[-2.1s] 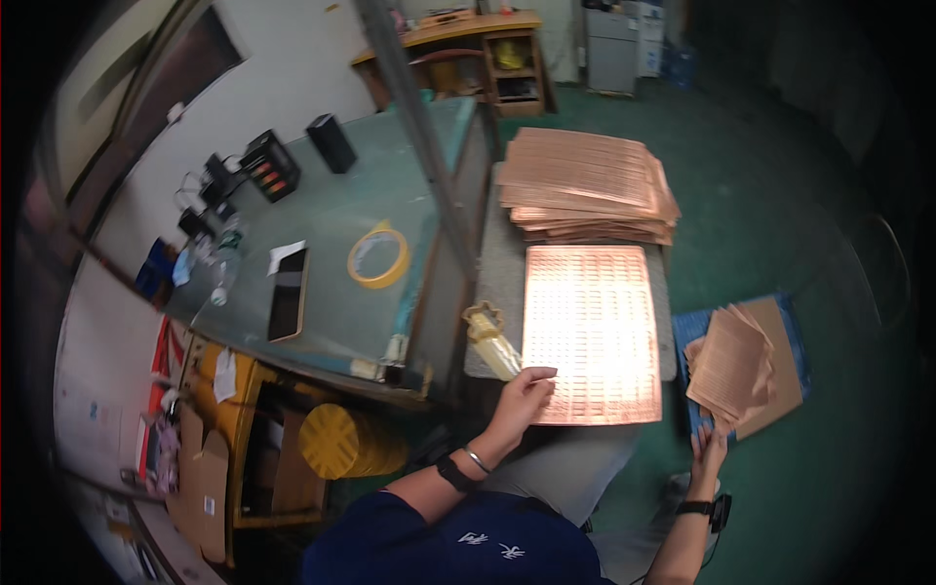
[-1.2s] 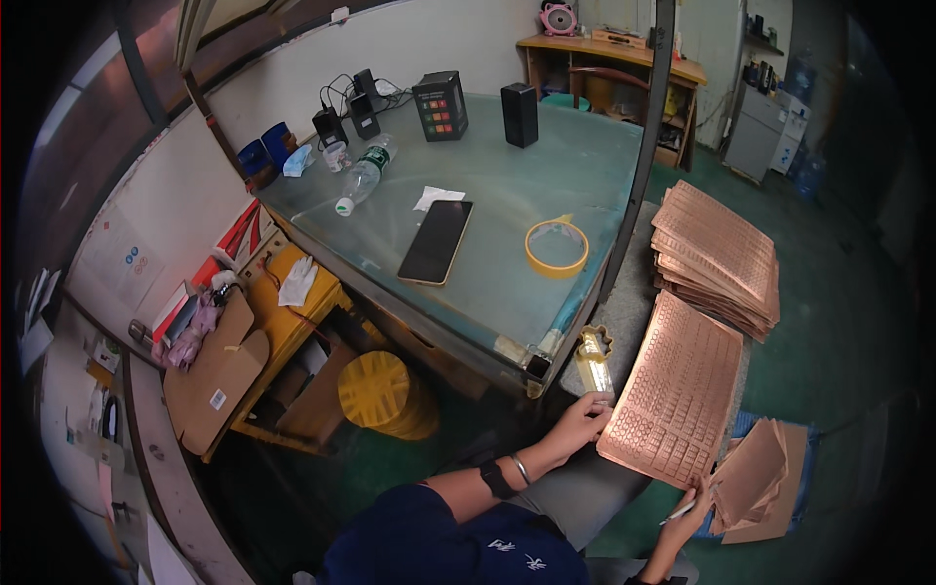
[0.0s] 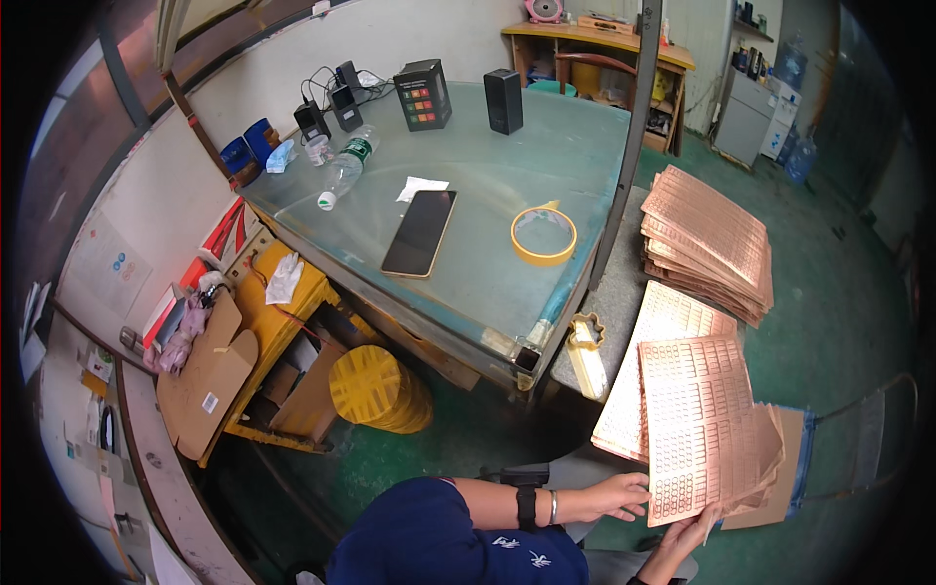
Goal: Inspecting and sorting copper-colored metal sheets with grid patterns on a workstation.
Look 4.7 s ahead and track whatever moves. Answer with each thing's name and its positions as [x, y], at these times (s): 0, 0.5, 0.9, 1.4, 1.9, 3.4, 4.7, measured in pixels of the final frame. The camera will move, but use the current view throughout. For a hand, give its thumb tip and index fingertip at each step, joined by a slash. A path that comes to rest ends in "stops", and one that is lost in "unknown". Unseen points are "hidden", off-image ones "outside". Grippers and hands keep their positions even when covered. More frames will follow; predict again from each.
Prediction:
copper grid sheet: [699, 427] [728, 487] [710, 509] [707, 542] [710, 567] [724, 564] [717, 562]
thin white pen tool: [709, 532] outside outside outside outside outside outside
left hand: [652, 492]/[656, 488] [638, 446]/[653, 453] [648, 441]/[656, 460] [665, 450]/[658, 468] [687, 460]/[684, 474] [684, 466]/[683, 469] [695, 482]/[704, 479]
right hand: [720, 504]/[720, 488] [747, 567]/[749, 546] outside/[730, 575] outside outside outside outside

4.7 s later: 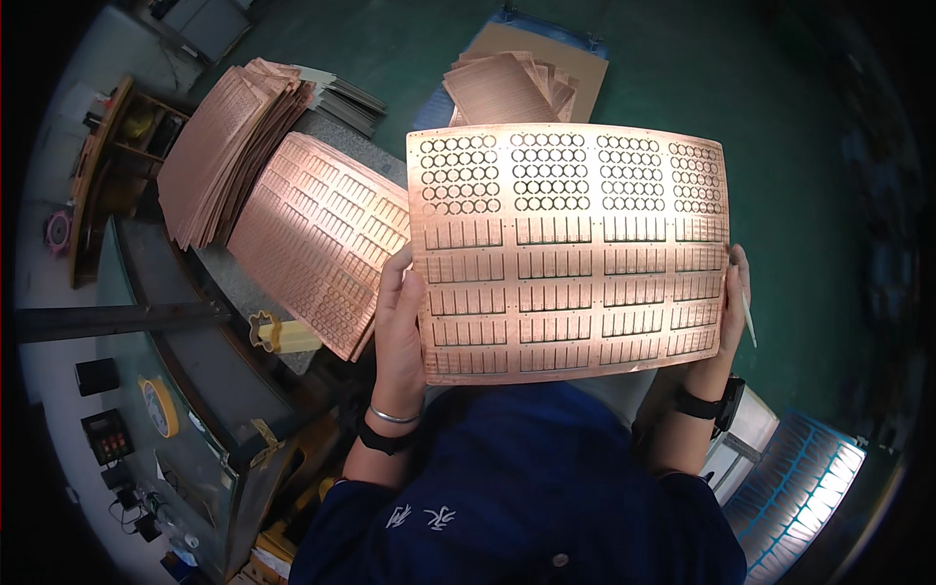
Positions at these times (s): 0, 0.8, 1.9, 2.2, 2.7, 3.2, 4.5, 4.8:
thin white pen tool: [749, 317] [747, 312] [739, 295] [743, 308] [740, 308] [748, 316] [748, 307] [748, 306]
left hand: [413, 272]/[424, 246] [390, 274]/[404, 250] [387, 269]/[398, 245] [380, 272]/[397, 245] [396, 277]/[407, 255] [406, 281]/[396, 270] [408, 280]/[412, 256] [408, 281]/[411, 261]
right hand: [733, 266]/[725, 244] [739, 271]/[729, 248] [730, 265]/[724, 233] [728, 264]/[710, 236] [726, 266]/[710, 245] [738, 253]/[708, 226] [733, 275]/[740, 250] [732, 275]/[739, 252]

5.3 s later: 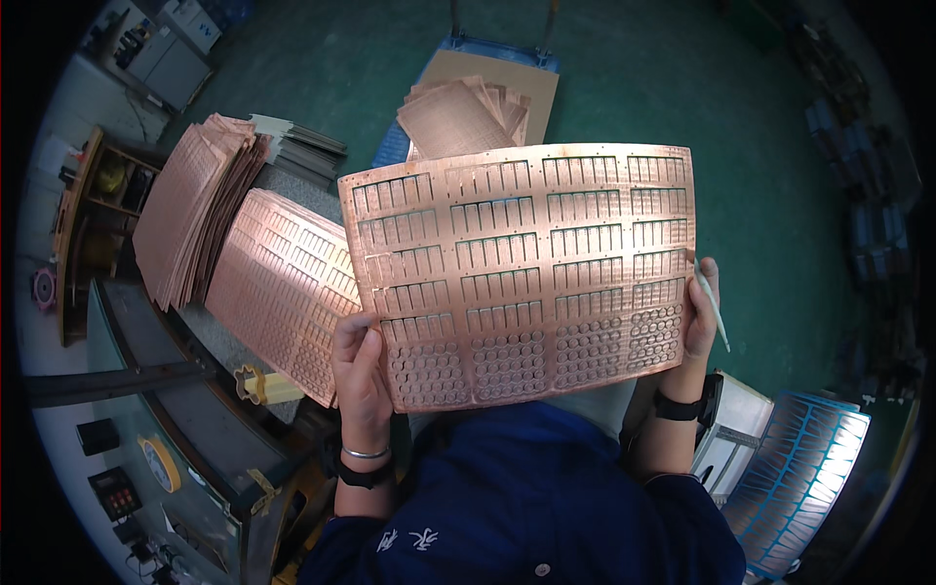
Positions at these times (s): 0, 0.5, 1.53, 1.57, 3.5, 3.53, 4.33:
copper grid sheet: [526, 276] [524, 266] [439, 124] stops
copper grid sheet: [285, 288] [285, 288] [285, 288] [285, 288] [469, 279] [471, 280] [478, 266]
thin white pen tool: [712, 307] [715, 309] [492, 231] [482, 242] [680, 304] stops
left hand: [372, 336]/[369, 316] [367, 328]/[366, 314] [286, 360]/[278, 350] [283, 363]/[274, 353] [339, 353]/[337, 325] [339, 353]/[337, 325] [335, 341]/[337, 312]
right hand: [694, 283]/[699, 259] [698, 284]/[700, 254] [474, 220]/[471, 209] [461, 227]/[457, 214] [648, 266]/[627, 246] [651, 265]/[630, 248] [656, 258]/[636, 250]

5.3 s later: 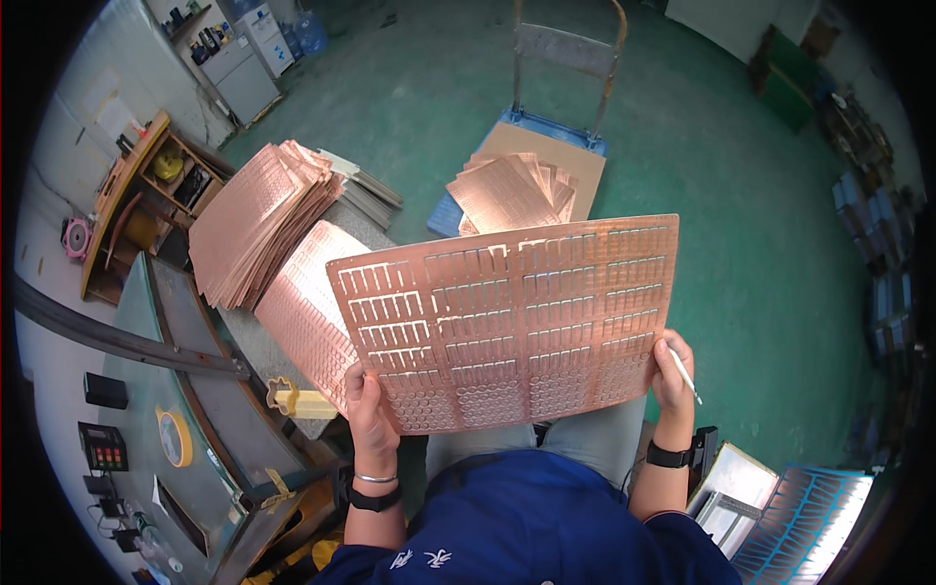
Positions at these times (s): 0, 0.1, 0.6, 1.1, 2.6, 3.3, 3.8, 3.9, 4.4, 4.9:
copper grid sheet: [513, 325] [507, 324] [515, 322] [529, 352] [520, 339] [513, 349] [527, 213] [515, 205] [504, 207] [491, 198]
thin white pen tool: [684, 374] [684, 377] [693, 350] [697, 355] [682, 350] [659, 348] hidden hidden hidden [456, 333]
left hand: [367, 378]/[372, 359] [364, 379]/[367, 359] [363, 377]/[360, 365] [401, 378]/[380, 344] [378, 374]/[381, 351] [391, 372]/[393, 352] [334, 392]/[333, 383] [336, 395]/[335, 388] [335, 402]/[335, 395] [326, 409]/[318, 397]
right hand: [660, 341]/[644, 337] [660, 343]/[643, 340] [670, 327]/[670, 318] [678, 320]/[670, 304] [665, 320]/[658, 301] [632, 320]/[617, 314] [563, 236]/[565, 231] [551, 227]/[552, 221] [532, 250]/[529, 255] [445, 326]/[432, 311]

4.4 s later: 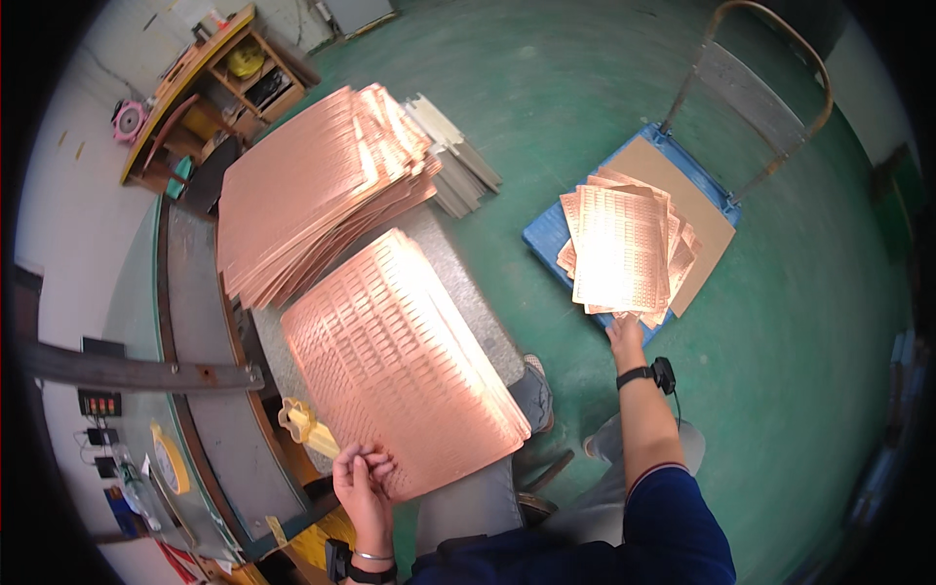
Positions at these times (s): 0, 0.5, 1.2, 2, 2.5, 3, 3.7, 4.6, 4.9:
copper grid sheet: [402, 363] [395, 371] [446, 399] [551, 493] [571, 505] [584, 507] [592, 514] [578, 529] [578, 535]
thin white pen tool: hidden [523, 446] [598, 456] [714, 532] [707, 558] [706, 560] [707, 557] [716, 552] [716, 560]
left hand: [357, 457]/[359, 446] [345, 456]/[339, 436] [433, 497]/[439, 471] [376, 516]/[393, 495] [398, 519]/[402, 500] [410, 519]/[413, 503] [429, 524]/[436, 508] [426, 519]/[420, 502] [421, 522]/[420, 498]
right hand: [630, 312]/[623, 311] [513, 430]/[507, 412] [575, 435]/[562, 413] [712, 501]/[701, 469] [709, 529]/[701, 503] [705, 534]/[699, 513] [712, 529]/[707, 506] [735, 512]/[717, 481] [739, 513]/[721, 491]

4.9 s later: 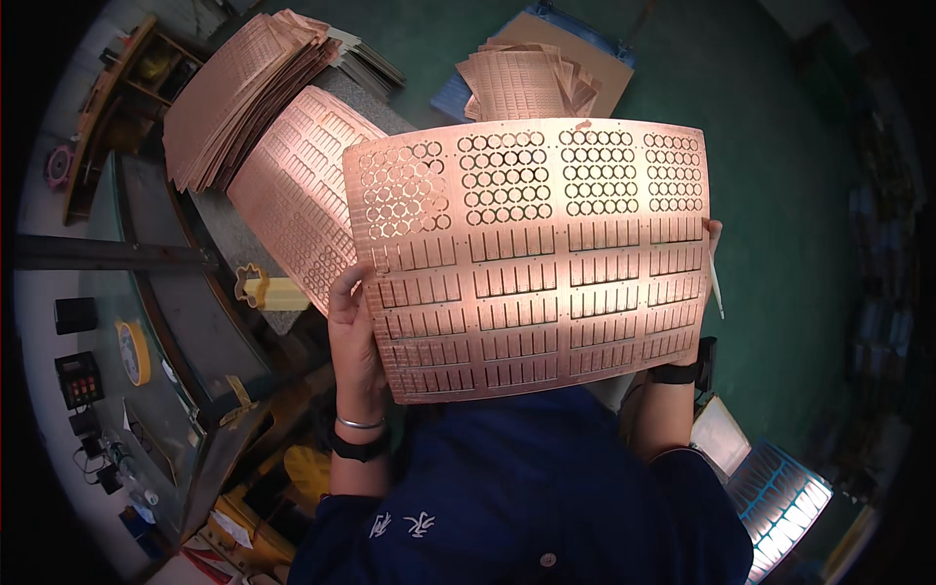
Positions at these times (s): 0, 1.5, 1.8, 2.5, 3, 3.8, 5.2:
copper grid sheet: [535, 259] [538, 222] [552, 132] [527, 97] [514, 96] stops
copper grid sheet: [297, 190] [297, 190] [297, 190] [297, 190] [325, 193] [393, 185] [486, 216]
thin white pen tool: [717, 287] [691, 247] [631, 184] [571, 135] [478, 200] [542, 211] [671, 264]
left hand: [367, 292]/[360, 264] [370, 261]/[362, 233] [316, 266]/[317, 252] [302, 286]/[293, 274] [299, 296]/[286, 282] [405, 281]/[421, 270] [338, 285]/[340, 271]
right hand: [707, 220]/[672, 200] [655, 211]/[637, 200] [610, 163]/[607, 153] [554, 132]/[546, 133] [462, 202]/[451, 183] [508, 189]/[493, 183] [645, 228]/[628, 229]

